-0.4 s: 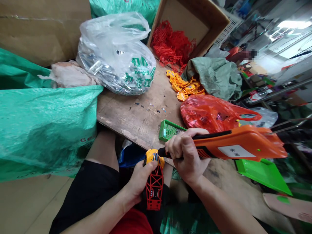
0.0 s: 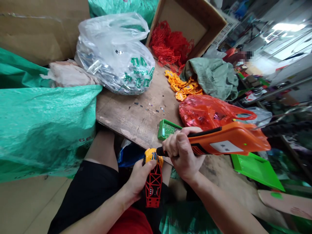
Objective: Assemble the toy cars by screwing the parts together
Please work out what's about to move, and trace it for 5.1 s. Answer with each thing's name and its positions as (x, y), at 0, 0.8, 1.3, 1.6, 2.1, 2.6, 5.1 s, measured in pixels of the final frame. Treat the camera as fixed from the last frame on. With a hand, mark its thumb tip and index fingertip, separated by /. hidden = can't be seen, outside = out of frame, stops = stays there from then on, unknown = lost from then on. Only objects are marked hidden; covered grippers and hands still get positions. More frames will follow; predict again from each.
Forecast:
toy car with red frame and orange hood: (154, 177) (155, 180) (155, 192) (152, 194) (143, 191) (131, 192) hidden
orange electric screwdriver: (213, 142) (229, 131) (249, 119) (249, 114) (246, 92) (210, 80) (188, 64)
left hand: (159, 159)/(157, 164) (162, 167)/(158, 168) (155, 193)/(152, 189) (148, 195)/(146, 195) (142, 192)/(139, 197) (135, 175)/(137, 175) unknown
right hand: (178, 133)/(182, 138) (193, 122)/(197, 129) (216, 115)/(214, 124) (220, 114)/(217, 123) (215, 107)/(222, 107) (188, 103)/(208, 82) (234, 153)/(225, 152)

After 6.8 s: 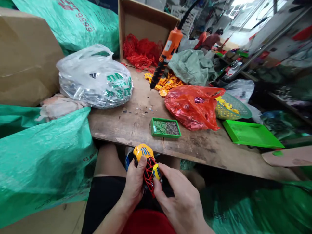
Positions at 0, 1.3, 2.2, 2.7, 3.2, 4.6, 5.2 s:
toy car with red frame and orange hood: (148, 167) (148, 172) (145, 170) (148, 176) (148, 182) (134, 166) (140, 165)
small yellow and blue car roof piece: (156, 172) (158, 170) (151, 174) (151, 177) (149, 183) (133, 166) (140, 165)
left hand: (145, 155)/(148, 155) (144, 158)/(147, 157) (143, 158)/(147, 157) (143, 159)/(147, 159) (139, 161)/(149, 158) (136, 164)/(143, 162) (143, 163)/(151, 164)
right hand: (160, 178)/(156, 167) (161, 176)/(158, 167) (154, 178)/(151, 171) (155, 175)/(152, 173) (147, 183)/(143, 159) (172, 112)/(176, 104) (153, 60)/(159, 58)

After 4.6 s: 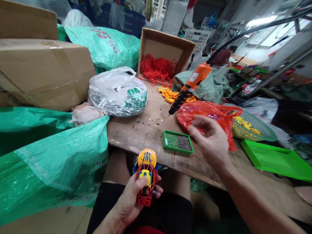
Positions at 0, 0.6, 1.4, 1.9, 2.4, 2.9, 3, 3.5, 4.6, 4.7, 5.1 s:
toy car with red frame and orange hood: (146, 177) (151, 176) (154, 173) (155, 171) (155, 170) (156, 170) (156, 170) (156, 170) (158, 170) stops
orange electric screwdriver: (190, 87) (181, 75) (209, 106) (207, 110) (205, 111) (204, 112) (204, 112) (203, 113) hidden hidden hidden
small yellow and blue car roof piece: (145, 177) (151, 177) (154, 172) (155, 171) (155, 170) (156, 169) (156, 169) (156, 169) (159, 169) stops
left hand: (149, 175)/(154, 174) (155, 174)/(162, 177) (159, 169)/(158, 168) (159, 168)/(158, 165) (159, 167)/(158, 165) (161, 166)/(159, 165) (161, 166)/(159, 165) (161, 165)/(160, 165) (164, 167)/(161, 166) stops
right hand: (187, 127)/(191, 119) (171, 78)/(176, 76) (186, 106)/(186, 106) (183, 110)/(184, 114) (181, 112)/(182, 115) (181, 113)/(182, 117) (181, 113)/(182, 116) (181, 113)/(181, 117) (201, 134)/(201, 131) (197, 144)/(202, 144) (187, 153)/(191, 162)

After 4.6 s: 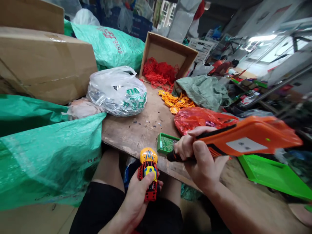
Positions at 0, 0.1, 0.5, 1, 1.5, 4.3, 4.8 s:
orange electric screwdriver: (229, 142) (236, 158) (224, 170) (214, 171) (214, 169) hidden hidden
right hand: (193, 138)/(195, 135) (189, 148)/(193, 149) (178, 157)/(182, 166) (174, 159)/(178, 163) (171, 159)/(175, 163) unknown

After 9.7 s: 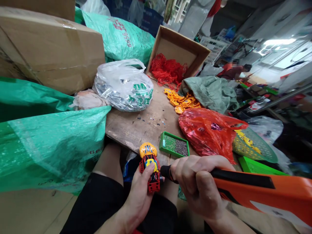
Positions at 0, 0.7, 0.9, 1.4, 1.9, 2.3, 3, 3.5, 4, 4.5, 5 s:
orange electric screwdriver: (251, 185) (240, 186) (237, 184) (229, 173) (217, 161) (212, 156) (226, 153) (202, 144) (200, 141) (221, 124) (205, 126)
left hand: (153, 162)/(154, 160) (152, 162)/(154, 161) (153, 162)/(154, 161) (156, 163)/(154, 160) (158, 167)/(154, 161) (157, 168)/(154, 162) (157, 167)/(154, 163) (157, 167)/(154, 163) (158, 170)/(155, 164) (158, 170)/(154, 164) (160, 168)/(155, 164)

